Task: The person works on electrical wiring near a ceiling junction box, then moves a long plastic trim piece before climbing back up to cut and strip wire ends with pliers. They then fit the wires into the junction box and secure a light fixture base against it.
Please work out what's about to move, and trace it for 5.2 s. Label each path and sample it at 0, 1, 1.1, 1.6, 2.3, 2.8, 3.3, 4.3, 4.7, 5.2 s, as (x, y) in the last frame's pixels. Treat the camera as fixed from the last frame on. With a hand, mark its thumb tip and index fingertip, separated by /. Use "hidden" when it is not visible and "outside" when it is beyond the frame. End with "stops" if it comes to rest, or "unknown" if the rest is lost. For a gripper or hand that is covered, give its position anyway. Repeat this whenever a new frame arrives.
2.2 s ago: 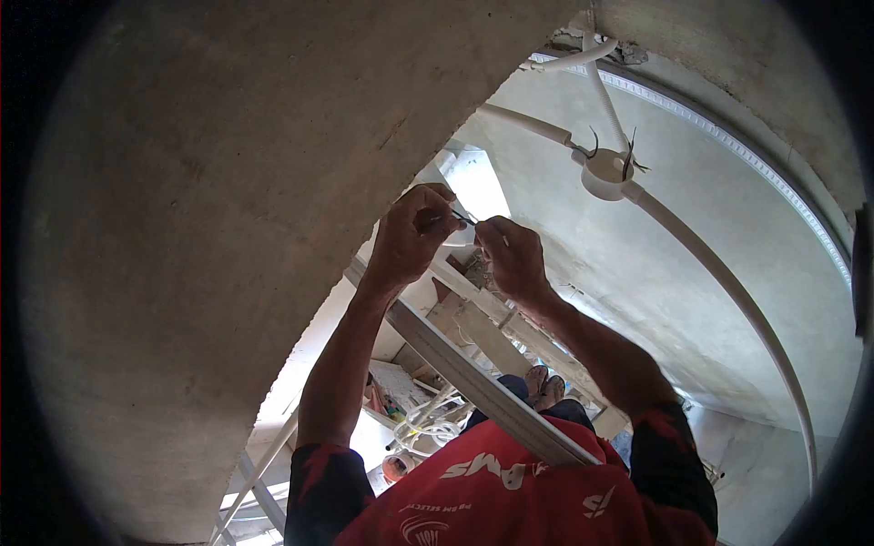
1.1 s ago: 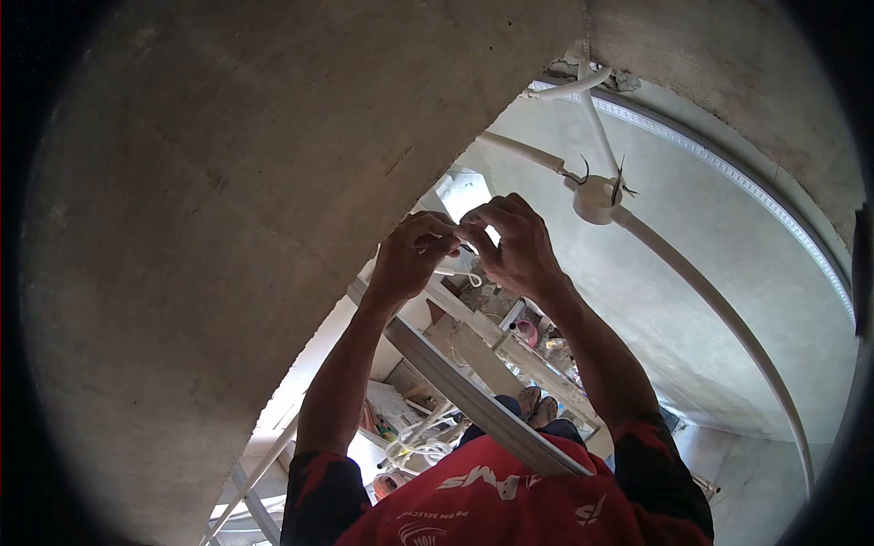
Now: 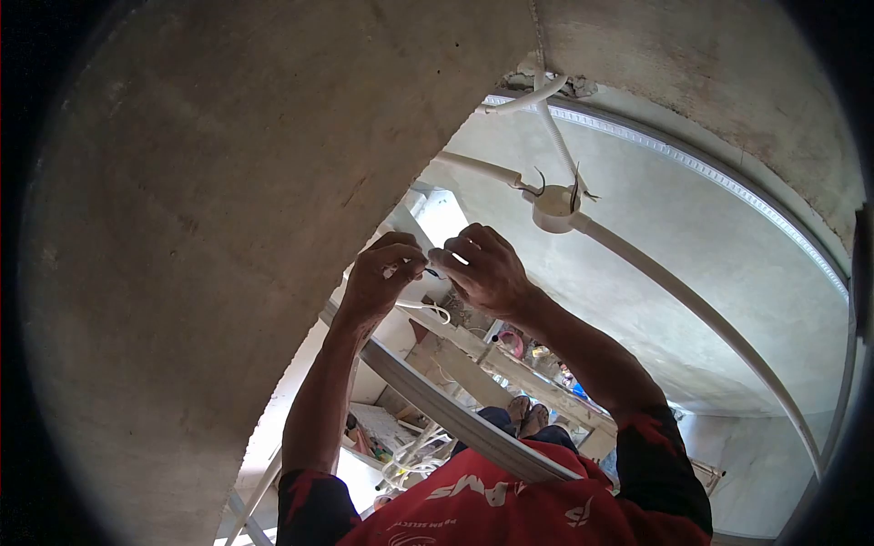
long white conduit pipe: (266, 480) (270, 469) (274, 461) (273, 466) (267, 468) (271, 463) stops
left hand: (422, 264)/(423, 259) (422, 262)/(420, 258) (425, 262)/(422, 258) (426, 264)/(421, 257) (425, 260)/(419, 257) (418, 262)/(417, 256) (416, 265)/(418, 244) (389, 254)/(399, 252) (397, 258)/(397, 253) (399, 255)/(409, 246)
right hand: (450, 266)/(436, 254) (433, 267)/(440, 277) (440, 268)/(452, 272) (446, 283)/(447, 272) (431, 248)/(435, 245) (426, 261)/(430, 252) (436, 266)/(443, 250) (441, 275)/(424, 262) (449, 272)/(420, 263) (445, 276)/(439, 258)

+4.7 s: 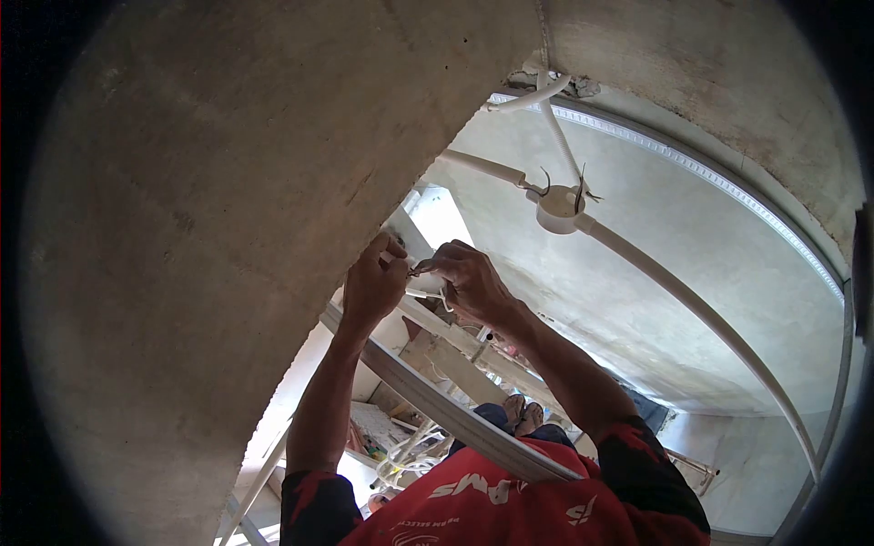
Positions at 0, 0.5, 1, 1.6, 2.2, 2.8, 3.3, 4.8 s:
long white conduit pipe: (269, 464) (270, 465) (287, 442) (321, 389) stops
left hand: (398, 258)/(397, 252) (400, 254)/(410, 245) (402, 246)/(403, 239) (428, 324)/(430, 315) (438, 321)/(438, 314) (450, 334)/(447, 324) (455, 333)/(448, 323) (451, 334)/(444, 329)
right hand: (450, 271)/(421, 262) (446, 276)/(439, 257) (465, 284)/(462, 277) (464, 291)/(462, 285) (489, 387)/(486, 368) (622, 439)/(617, 411) (694, 441)/(702, 413) (683, 437)/(691, 407)

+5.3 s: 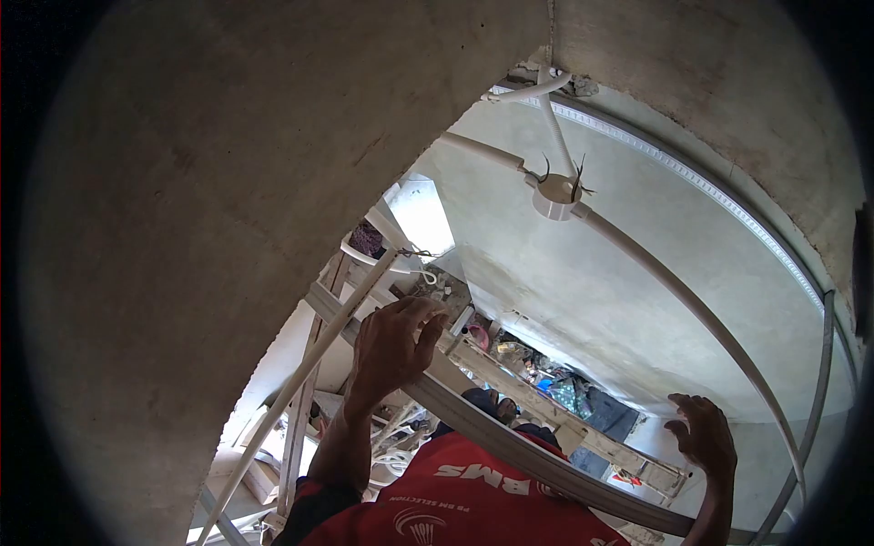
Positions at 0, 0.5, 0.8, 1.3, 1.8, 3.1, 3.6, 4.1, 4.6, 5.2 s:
long white conduit pipe: (295, 381) (295, 381) (295, 381) (295, 381) (295, 381) (295, 381) (295, 381) (295, 381) (295, 381) (307, 350)
left hand: (444, 314)/(436, 307) (444, 313)/(438, 304) (444, 313)/(439, 303) (449, 313)/(442, 305) (449, 312)/(442, 304) (444, 311)/(439, 303) (458, 324)/(452, 313) (447, 319)/(442, 310) (421, 282)/(427, 265) (398, 251)/(407, 246)
right hand: (670, 425)/(676, 397) (669, 426)/(677, 396) (673, 424)/(680, 394) (680, 422)/(688, 391) (678, 422)/(686, 391) (671, 423)/(674, 396) (684, 422)/(685, 395) (695, 418)/(700, 389) (704, 421)/(712, 390) (703, 425)/(712, 391)

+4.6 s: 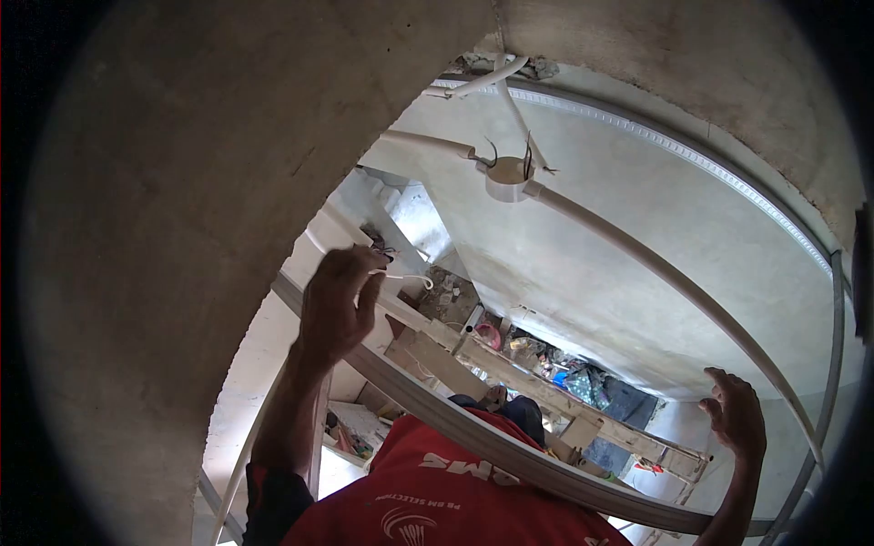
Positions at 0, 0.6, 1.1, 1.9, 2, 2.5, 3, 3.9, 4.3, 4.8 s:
black and blue wire bundle: (384, 248) (381, 250) (382, 250) (387, 252) (388, 254) (383, 259) (377, 265) stops
long white conduit pipe: (259, 416) (294, 354) (303, 343) (238, 484) (245, 476) (273, 417) (270, 384) (270, 384) (270, 384) (280, 393)
left hand: (378, 275)/(382, 258) (362, 248)/(371, 244) (361, 247)/(369, 241) (371, 245)/(380, 242) (375, 247)/(380, 248) (358, 274)/(341, 260) (372, 348)/(351, 338) (332, 425)/(328, 413) (339, 365)/(338, 353) (376, 274)/(369, 249)
right hand: (706, 404)/(712, 369) (705, 408)/(712, 371) (707, 407)/(713, 371) (686, 416)/(688, 385) (674, 419)/(673, 391) (519, 331)/(506, 309) (414, 416)/(371, 365) (410, 404)/(369, 368) (422, 413)/(383, 372) (421, 418)/(390, 381)

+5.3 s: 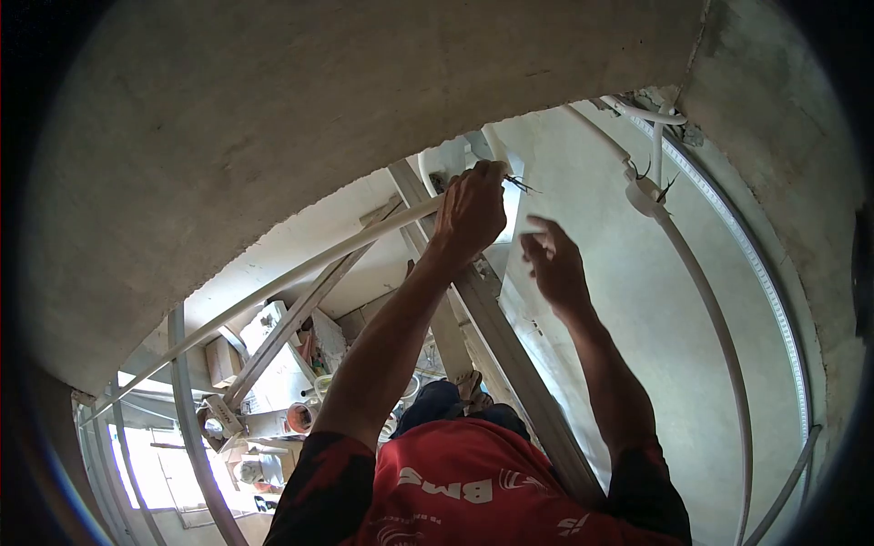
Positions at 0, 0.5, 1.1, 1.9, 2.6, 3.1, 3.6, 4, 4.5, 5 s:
long white conduit pipe: (300, 270) (303, 269) (315, 277) (270, 297) (279, 288) (269, 289) (266, 287) (269, 280) (243, 285) (238, 282)
left hand: (499, 185)/(503, 166) (507, 171)/(512, 159) (527, 163)/(532, 158) (521, 167)/(508, 152) (540, 176)/(532, 167) (541, 174)/(534, 168) (542, 171)/(537, 167) (542, 165)/(534, 157) (537, 181)/(528, 173) (539, 224)/(533, 208)
right hand: (524, 236)/(528, 218) (523, 182)/(517, 180) (553, 180)/(543, 162) (588, 150)/(590, 145) (585, 151)/(597, 137) (591, 150)/(596, 131) (595, 143)/(609, 125) (593, 141)/(607, 129) (601, 144)/(615, 140) (594, 149)/(607, 153)

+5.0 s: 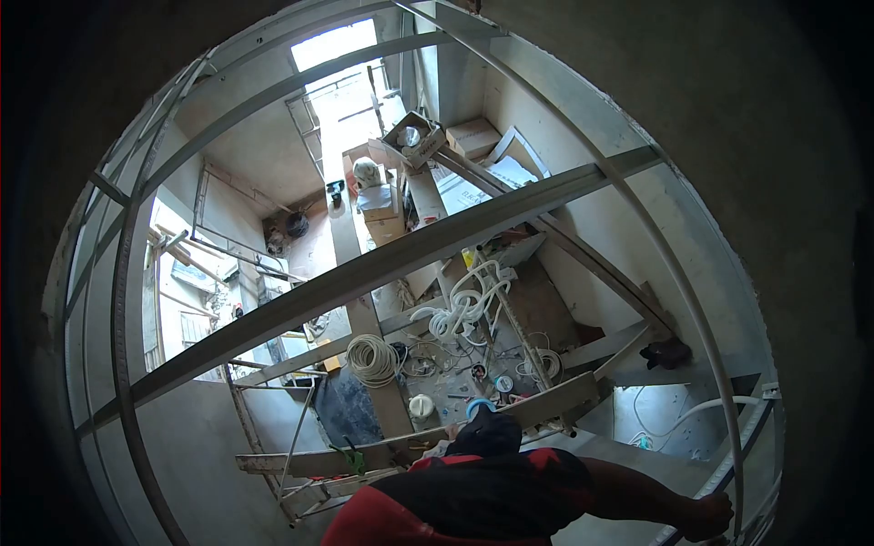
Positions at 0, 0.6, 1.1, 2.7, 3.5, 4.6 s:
right hand: (724, 541)/outside (723, 538)/outside (725, 538)/(715, 544) (725, 535)/(729, 543) (733, 527)/(726, 532) (728, 531)/(726, 534)

